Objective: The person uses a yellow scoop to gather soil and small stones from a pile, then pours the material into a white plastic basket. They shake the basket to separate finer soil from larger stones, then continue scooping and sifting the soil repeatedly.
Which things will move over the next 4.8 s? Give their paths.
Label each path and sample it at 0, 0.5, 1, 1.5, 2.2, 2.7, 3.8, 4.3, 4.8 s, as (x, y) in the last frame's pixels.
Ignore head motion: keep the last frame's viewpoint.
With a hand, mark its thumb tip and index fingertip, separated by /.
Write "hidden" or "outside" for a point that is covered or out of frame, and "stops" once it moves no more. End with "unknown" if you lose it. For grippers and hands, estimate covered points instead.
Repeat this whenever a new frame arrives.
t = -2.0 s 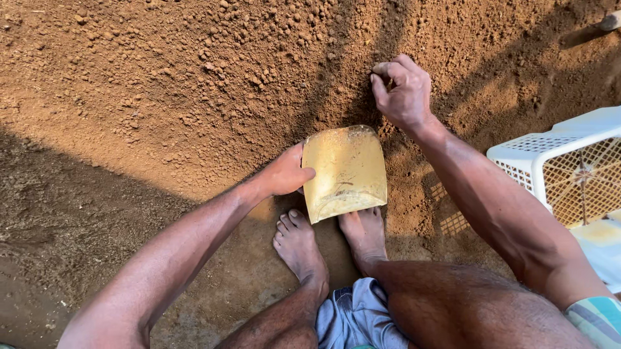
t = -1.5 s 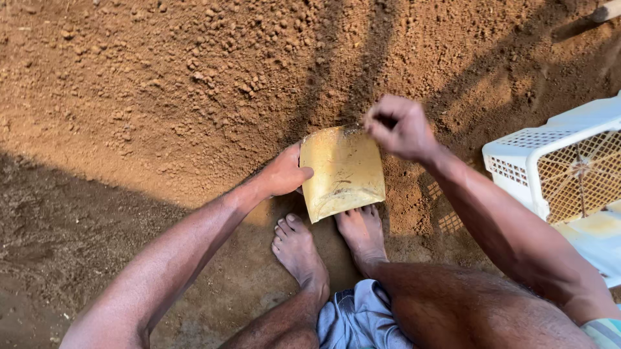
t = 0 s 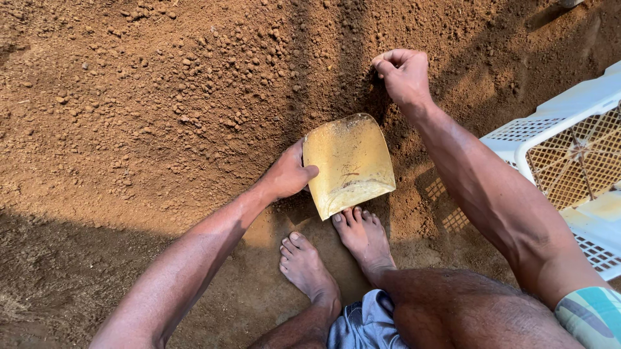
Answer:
yellow plastic scoop: (348, 165) (348, 165) (347, 164) (348, 163) (330, 163) (298, 162) (325, 207) (342, 191) (348, 184)
left hand: (316, 169)/(321, 143) (314, 169)/(320, 143) (314, 169)/(319, 143) (314, 168)/(319, 142) (299, 170)/(307, 149) (259, 177)/(263, 143) (294, 207)/(307, 186) (311, 190)/(318, 164) (318, 184)/(325, 161)
right hand: (378, 62)/(374, 64) (378, 65)/(377, 65) (373, 53)/(373, 56) (374, 57)/(373, 58) (347, 159)/(348, 146) (237, 8)/(231, 6) (331, 198)/(332, 195) (385, 94)/(383, 92) (383, 86)/(382, 86)

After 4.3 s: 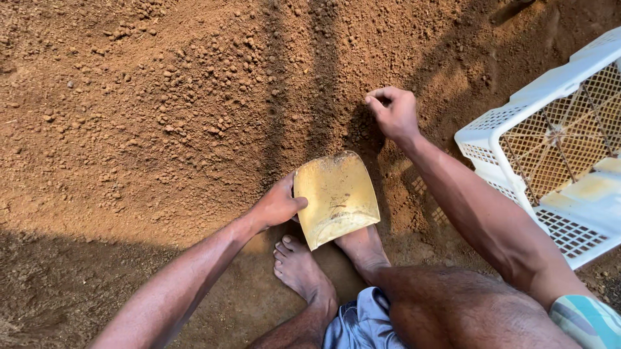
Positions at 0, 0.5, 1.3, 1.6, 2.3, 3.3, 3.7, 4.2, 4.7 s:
yellow plastic scoop: (336, 199) (341, 191) (345, 178) (345, 178) (347, 175) (343, 166) (341, 165) (343, 175) (287, 194)
left hand: (304, 201)/(310, 175) (311, 195)/(316, 171) (315, 184)/(318, 159) (315, 183)/(319, 156) (315, 180)/(318, 150) (310, 175)/(313, 146) (311, 173)/(312, 144) (310, 193)/(308, 168) (260, 228)/(256, 208)
right hand: (369, 99)/(367, 98) (366, 91)/(366, 91) (385, 86)/(381, 89) (379, 47)/(378, 48) (380, 104)/(379, 108) (357, 24)/(356, 24) (367, 48)/(363, 51) (409, 140)/(405, 140) (420, 157)/(417, 156)

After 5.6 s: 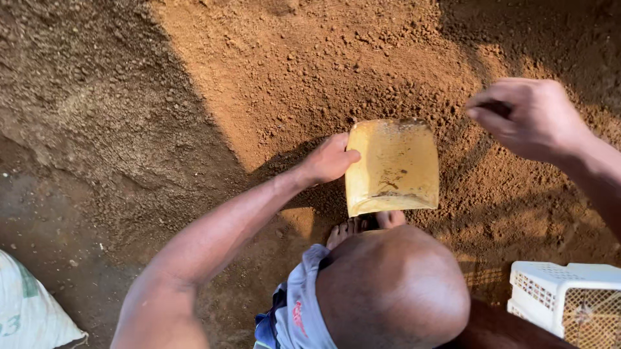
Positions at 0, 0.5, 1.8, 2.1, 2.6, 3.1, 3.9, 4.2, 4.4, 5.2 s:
yellow plastic scoop: (392, 167) (351, 155) (353, 151) (354, 151) (355, 149) (359, 156) (371, 152) (375, 150) (377, 150) (382, 150)
left hand: (356, 156)/(364, 156) (316, 154)/(323, 150) (317, 156)/(319, 153) (317, 156)/(320, 151) (319, 155)/(321, 151) (323, 155)/(328, 150) (335, 147)/(341, 144) (338, 145)/(342, 143) (339, 145)/(344, 142) (346, 143)/(350, 139)
right hand: (474, 113)/(473, 109) (339, 38)/(337, 35) (319, 35)/(314, 35) (316, 38)/(313, 37) (338, 47)/(334, 51) (376, 116)/(364, 114) (394, 38)/(390, 38) (391, 42)/(387, 40) (387, 45)/(389, 41) (420, 109)/(410, 108)

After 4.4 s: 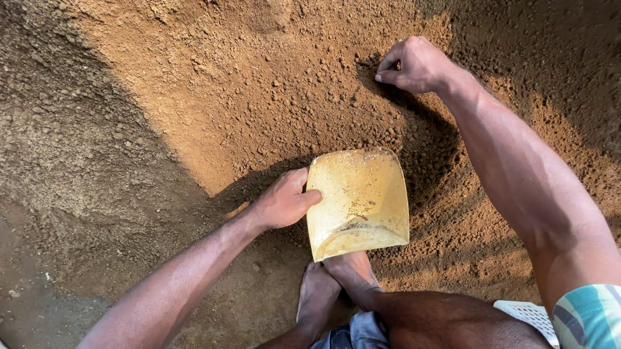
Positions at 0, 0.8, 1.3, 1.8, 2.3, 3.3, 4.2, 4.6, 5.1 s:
right hand: (382, 80)/(384, 76) (408, 177)/(397, 173) (399, 103)/(401, 101) (384, 97)/(385, 99) (380, 99)/(383, 98) (397, 104)/(391, 102) (386, 165)/(377, 162) (352, 119)/(344, 110) (356, 117)/(350, 115)

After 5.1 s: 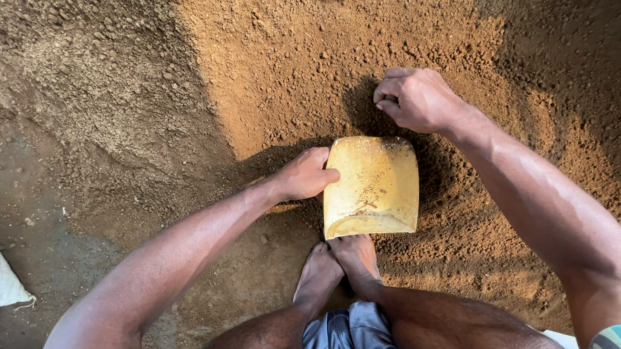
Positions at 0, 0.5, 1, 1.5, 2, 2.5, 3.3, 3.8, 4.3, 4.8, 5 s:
yellow plastic scoop: (372, 186) (381, 190) (404, 188) (407, 185) (408, 186) (410, 193) (406, 192) (404, 193) (407, 201) (424, 223) (441, 232)
left hand: (336, 175)/(344, 172) (348, 172)/(359, 167) (367, 165)/(376, 162) (371, 164)/(375, 164) (373, 164)/(380, 163) (377, 168)/(382, 166) (373, 169)/(375, 168) (371, 169)/(372, 168) (376, 176)/(381, 175) (405, 193)/(413, 194) (422, 199)/(428, 201)
right hand: (391, 103)/(385, 101) (405, 170)/(396, 167) (444, 82)/(441, 78) (432, 80)/(430, 78) (463, 113)/(455, 112) (453, 86)/(448, 81) (457, 81)/(455, 84) (456, 83)/(449, 81) (462, 82)/(459, 87) (456, 220)/(455, 213) (497, 228)/(483, 217)

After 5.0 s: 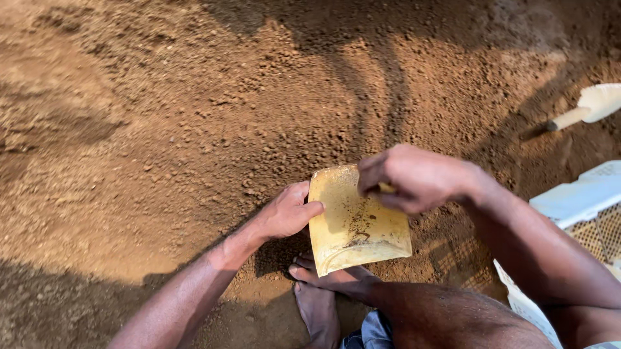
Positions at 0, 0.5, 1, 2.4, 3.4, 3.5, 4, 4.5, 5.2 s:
yellow plastic scoop: (358, 219) (390, 195) (396, 188) (378, 193) (444, 175) (449, 173) (450, 172) (463, 160) (465, 158)
white plastic basket: (587, 242) (587, 242) (587, 242) outside outside stops
left hand: (320, 207)/(331, 199) (355, 186)/(361, 179) (360, 179)/(367, 173) (342, 188)/(353, 179) (416, 166)/(418, 159) (419, 166)/(421, 156) (422, 166)/(421, 158) (435, 156)/(433, 150) (434, 155)/(429, 150)
right hand: (384, 196)/(366, 196) (420, 82)/(417, 80) (390, 60)/(389, 61) (500, 230)/(504, 233) (487, 116)/(493, 114) (489, 114)/(494, 113) (503, 119)/(501, 124) (502, 58)/(494, 55) (511, 69)/(510, 68)

